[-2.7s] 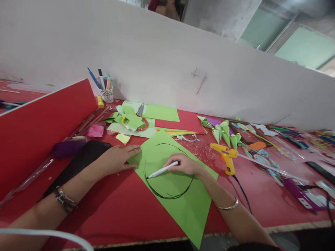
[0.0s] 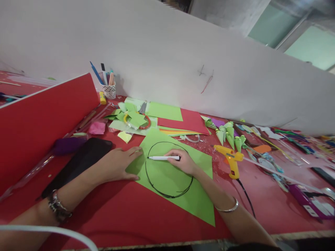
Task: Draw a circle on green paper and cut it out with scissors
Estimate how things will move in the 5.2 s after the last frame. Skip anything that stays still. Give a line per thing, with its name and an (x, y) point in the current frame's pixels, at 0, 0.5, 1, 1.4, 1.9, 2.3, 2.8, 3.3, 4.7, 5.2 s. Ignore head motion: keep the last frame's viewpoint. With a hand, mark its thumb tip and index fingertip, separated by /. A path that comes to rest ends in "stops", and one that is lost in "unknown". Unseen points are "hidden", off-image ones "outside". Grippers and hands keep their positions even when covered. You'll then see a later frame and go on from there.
white marker pen: (164, 158) (166, 153) (165, 162) (163, 161) (162, 163) (165, 167) (183, 136) (200, 144) (164, 156) (164, 163)
right hand: (167, 159)/(165, 159) (168, 155)/(166, 154) (168, 163)/(165, 162) (166, 163)/(164, 163) (166, 164)/(162, 163) (169, 167)/(165, 165) (187, 141)/(182, 135) (200, 139)/(199, 142) (162, 156)/(160, 157) (162, 161)/(160, 165)

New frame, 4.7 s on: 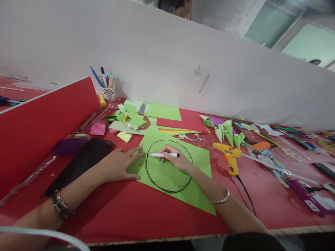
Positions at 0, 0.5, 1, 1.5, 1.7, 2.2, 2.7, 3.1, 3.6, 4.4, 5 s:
white marker pen: (163, 155) (163, 162) (163, 162) (165, 166) (167, 167) (167, 156) (204, 127) (211, 158) (205, 157) stops
left hand: (137, 177)/(145, 155) (137, 177)/(145, 155) (137, 176)/(145, 155) (137, 176)/(145, 154) (137, 176)/(145, 154) (136, 176)/(144, 154) (135, 175)/(144, 154) (131, 179)/(141, 158) (163, 168)/(174, 167) (151, 164)/(170, 166) (151, 165)/(171, 166)
right hand: (161, 154)/(159, 156) (161, 159)/(159, 163) (161, 160)/(160, 164) (164, 164)/(162, 168) (165, 166)/(164, 170) (167, 154)/(164, 159) (208, 125)/(198, 123) (208, 150)/(202, 156) (197, 150)/(191, 155) (192, 152)/(197, 159) (192, 154)/(197, 161)

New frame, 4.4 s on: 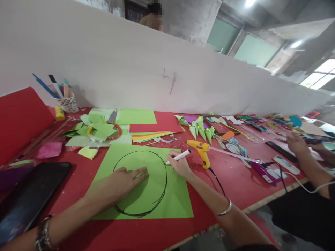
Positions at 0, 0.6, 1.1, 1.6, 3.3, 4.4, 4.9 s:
green paper sheet with drawn circle: (143, 182) (143, 182) (143, 182) (143, 182) hidden (133, 185) (132, 186)
white marker pen: (178, 157) (178, 158) (179, 159) (181, 159) (184, 186) (183, 183) (183, 187)
right hand: (167, 156)/(173, 162) (167, 158)/(173, 163) (167, 160)/(173, 166) (167, 161)/(170, 167) (165, 185)/(167, 187) (175, 178)/(173, 183) (176, 182)/(172, 187)

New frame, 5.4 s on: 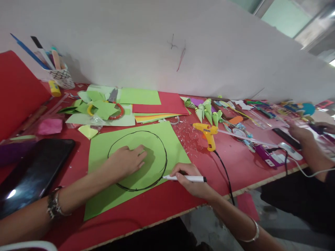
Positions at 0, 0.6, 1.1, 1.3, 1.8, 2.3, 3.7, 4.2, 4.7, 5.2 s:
white marker pen: (185, 178) (186, 171) (186, 151) (180, 141) (178, 139) (177, 140) (177, 149) (177, 150) (178, 148) (174, 164)
black marker cap: hidden hidden hidden hidden hidden hidden (124, 165) (125, 169) (126, 173) (128, 179)
left hand: (141, 160)/(143, 156) (142, 160)/(142, 157) (142, 160)/(141, 157) (139, 162)/(142, 158) (133, 165)/(141, 161) unknown
right hand: (175, 174)/(172, 179) (178, 166)/(174, 172) (179, 147)/(176, 150) (173, 138)/(170, 140) (170, 136)/(173, 141) (169, 138)/(173, 143) (168, 147)/(171, 152) (167, 148)/(171, 153) (168, 145)/(170, 151) (161, 158)/(154, 169)

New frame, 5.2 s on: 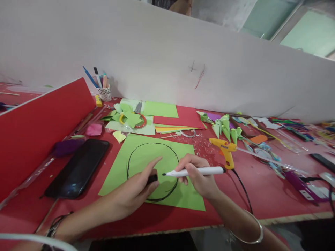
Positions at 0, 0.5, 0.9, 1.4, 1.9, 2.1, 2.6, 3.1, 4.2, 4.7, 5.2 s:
green paper sheet with drawn circle: (154, 169) (154, 169) (154, 169) (154, 169) (154, 169) (154, 169) (154, 169) (153, 169) (158, 182) (151, 182) (151, 183)
white marker pen: (194, 172) (189, 177) (187, 176) (177, 177) (160, 185) (159, 184) (155, 179) (122, 134) (132, 144) stops
black marker cap: (152, 179) (160, 183) (157, 184) hidden hidden hidden (141, 183) hidden hidden hidden hidden
left hand: (158, 181)/(163, 158) (163, 188)/(170, 164) (160, 187)/(167, 168) (159, 182)/(157, 183) (154, 174)/(145, 184) (153, 171)/(143, 183) (148, 180)/(146, 182) (107, 146)/(120, 138) (140, 166)/(137, 162) (137, 164)/(132, 165) (137, 166)/(133, 166)
right hand: (184, 165)/(176, 174) (175, 171)/(172, 183) (172, 169)/(169, 180) (166, 178)/(170, 169) (158, 192)/(161, 188) (158, 191)/(160, 190) (159, 183)/(157, 177) (172, 153)/(173, 138) (161, 140)/(158, 142) (139, 123)/(142, 120) (142, 120)/(145, 118)

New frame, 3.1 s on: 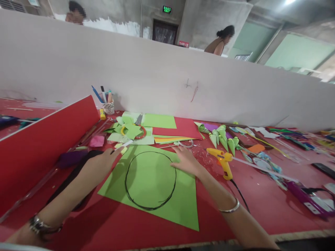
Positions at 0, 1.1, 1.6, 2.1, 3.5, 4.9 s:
green paper sheet with drawn circle: (152, 180) (156, 194) (149, 193) (149, 194) (152, 196) (158, 190)
white marker pen: (124, 145) (131, 155) stops
scissors with yellow and red handles: (136, 126) (136, 126) (135, 127) (136, 127) hidden (179, 107)
left hand: (108, 157)/(121, 149) (139, 177)/(137, 173) (136, 175)/(131, 176) (137, 177)/(132, 177) (137, 174)/(135, 174) unknown
right hand: (170, 164)/(171, 149) (159, 150)/(157, 152) (140, 134)/(142, 132) (142, 131)/(145, 130) unknown

